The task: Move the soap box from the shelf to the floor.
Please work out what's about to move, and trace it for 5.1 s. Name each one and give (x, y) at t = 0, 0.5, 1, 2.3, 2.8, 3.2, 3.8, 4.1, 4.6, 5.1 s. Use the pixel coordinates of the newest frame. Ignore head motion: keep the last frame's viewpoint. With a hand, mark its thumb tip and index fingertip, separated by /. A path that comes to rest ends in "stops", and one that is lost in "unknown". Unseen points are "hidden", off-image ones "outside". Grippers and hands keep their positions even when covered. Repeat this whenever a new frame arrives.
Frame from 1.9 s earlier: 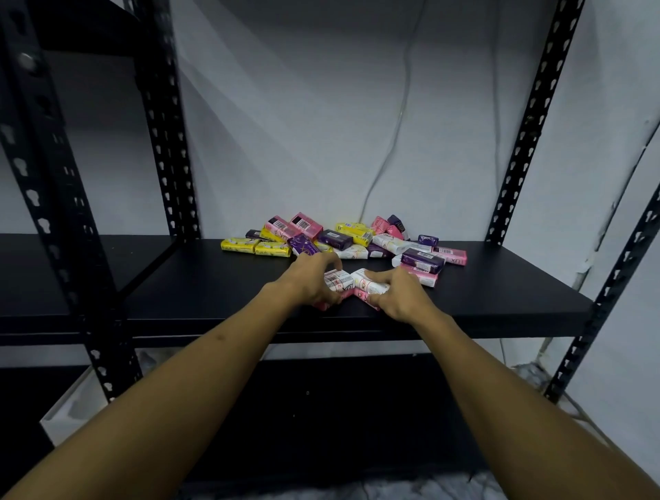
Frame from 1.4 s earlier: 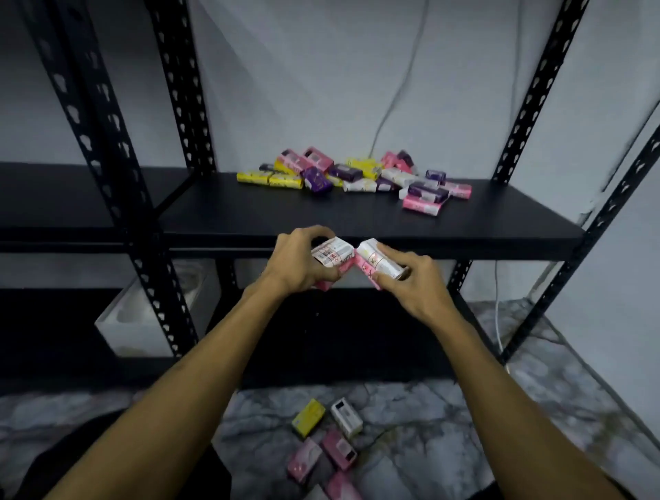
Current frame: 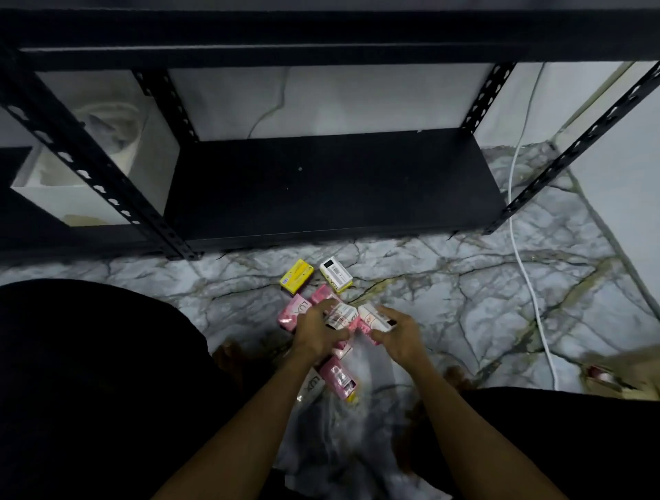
white and pink soap box stack: (342, 318) (377, 262) (376, 267) (368, 271) stops
white and pink soap box stack: (374, 321) (402, 269) stops
left hand: (352, 337)/(339, 307) (384, 273)/(373, 252) (385, 278)/(364, 261) outside outside outside outside outside outside outside
right hand: (371, 339)/(376, 312) (400, 281)/(405, 260) (393, 287)/(403, 262) outside outside outside outside outside outside outside

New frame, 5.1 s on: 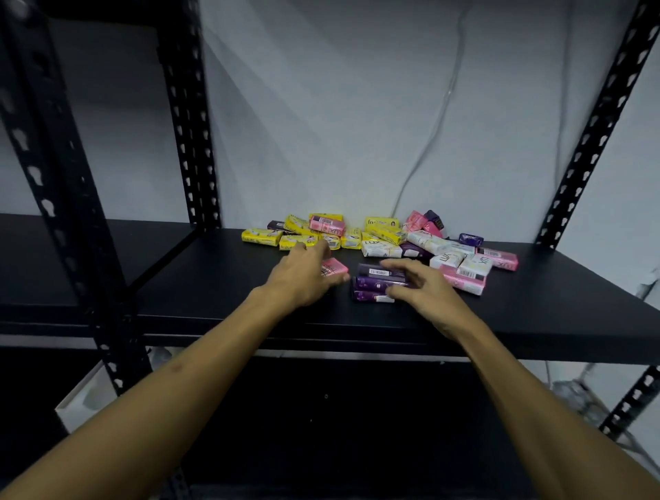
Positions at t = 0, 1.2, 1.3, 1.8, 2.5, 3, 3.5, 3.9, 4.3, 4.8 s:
purple Lux soap box: (373, 292) outside outside outside hidden hidden hidden hidden hidden hidden
pink soap box: (333, 268) outside outside outside outside outside outside hidden hidden hidden
dark purple soap box: (379, 274) outside outside outside outside outside outside hidden hidden hidden
left hand: (351, 278)/(328, 254) outside outside outside outside outside (430, 481)/(401, 441) (363, 326)/(340, 299) (310, 279)/(296, 273) (316, 263)/(300, 235)
right hand: (385, 293)/(380, 265) outside outside outside outside outside (504, 472)/(517, 455) (408, 336)/(418, 308) (354, 292)/(358, 284) (336, 262)/(331, 233)

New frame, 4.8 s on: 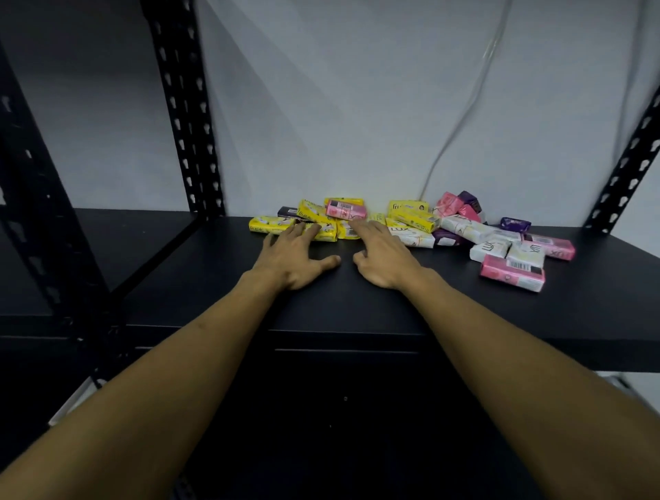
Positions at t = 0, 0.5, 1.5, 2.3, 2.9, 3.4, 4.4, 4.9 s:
yellow soap bar: (321, 233) (319, 245) (391, 297) (391, 297) (391, 297) (408, 308) outside outside
yellow soap bar: (348, 231) (357, 246) (460, 298) (460, 298) (460, 298) (446, 308) outside outside
pink soap box: (346, 210) (346, 210) (346, 210) (355, 225) (400, 275) (401, 288) outside outside
pink soap box: (513, 273) (513, 273) (513, 271) (501, 277) (478, 275) (470, 292) outside outside
left hand: (337, 256)/(317, 223) (328, 257)/(313, 243) (365, 250)/(362, 243) (358, 230)/(344, 206) (414, 290)/(389, 258) (410, 314)/(384, 260) outside outside
right hand: (361, 253)/(352, 220) (353, 258)/(367, 251) (514, 272)/(515, 265) (497, 284)/(495, 262) (466, 287)/(473, 265) (452, 319)/(461, 287) outside outside

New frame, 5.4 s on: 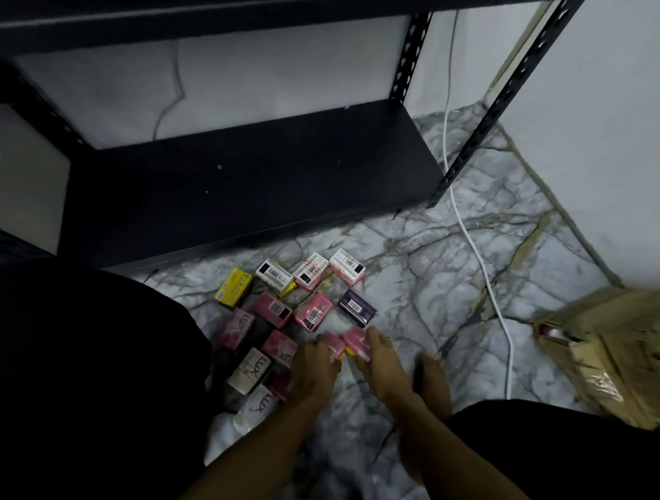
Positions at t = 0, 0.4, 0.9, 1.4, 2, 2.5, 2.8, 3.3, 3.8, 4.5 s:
yellow soap bar: (350, 352) (351, 346) (353, 369) (358, 408) stops
pink soap box: (333, 345) (334, 339) (339, 347) (308, 397) stops
pink soap box: (358, 343) (355, 335) (358, 340) (350, 387) stops
left hand: (341, 357)/(329, 342) (335, 357)/(328, 337) (340, 337)/(323, 315) (295, 248)/(264, 220) outside outside outside outside outside outside
right hand: (349, 354)/(362, 340) (355, 356)/(360, 330) (350, 354)/(368, 333) (309, 255)/(328, 229) outside outside outside outside outside outside

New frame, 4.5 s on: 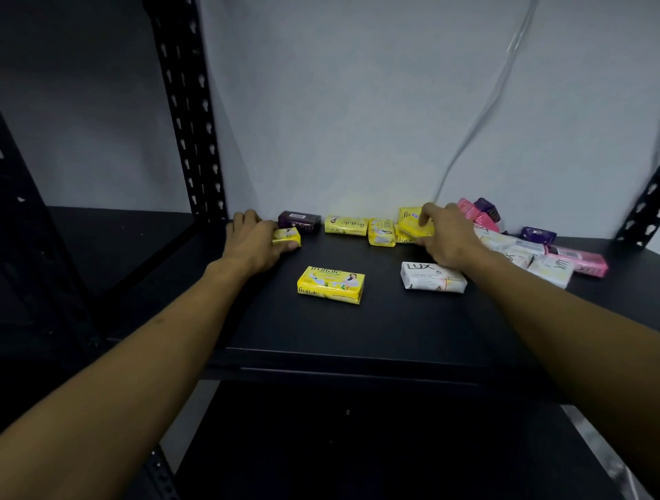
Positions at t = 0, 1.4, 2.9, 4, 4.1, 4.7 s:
yellow soap bar: (331, 285) (356, 319) outside hidden hidden hidden
white Lux soap box: (433, 277) (425, 304) outside hidden hidden hidden
yellow soap bar: (285, 237) (367, 299) outside outside outside outside
yellow soap bar: (417, 227) (434, 284) outside outside outside outside
left hand: (295, 241)/(277, 223) (388, 338)/(353, 278) outside outside outside outside
right hand: (419, 242)/(422, 226) (425, 307)/(433, 263) outside outside outside outside

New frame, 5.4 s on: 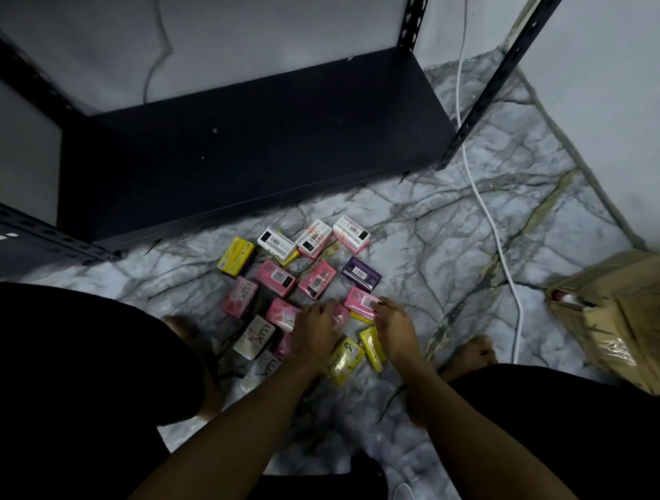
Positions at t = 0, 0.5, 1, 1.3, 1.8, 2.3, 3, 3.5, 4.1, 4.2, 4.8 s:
yellow soap bar: (361, 318) (361, 318) (354, 357) (354, 357) hidden hidden hidden hidden hidden hidden hidden
pink soap box: (337, 314) (337, 314) (315, 355) (315, 355) hidden hidden hidden hidden hidden hidden hidden
pink soap box: (362, 303) (367, 307) (361, 342) (361, 342) hidden hidden hidden hidden hidden hidden hidden
left hand: (341, 331)/(335, 303) (339, 323)/(332, 295) (317, 222)/(293, 191) outside outside outside outside outside outside outside outside
right hand: (381, 321)/(373, 306) (387, 314)/(385, 301) (359, 204)/(366, 179) outside outside outside outside outside outside outside outside

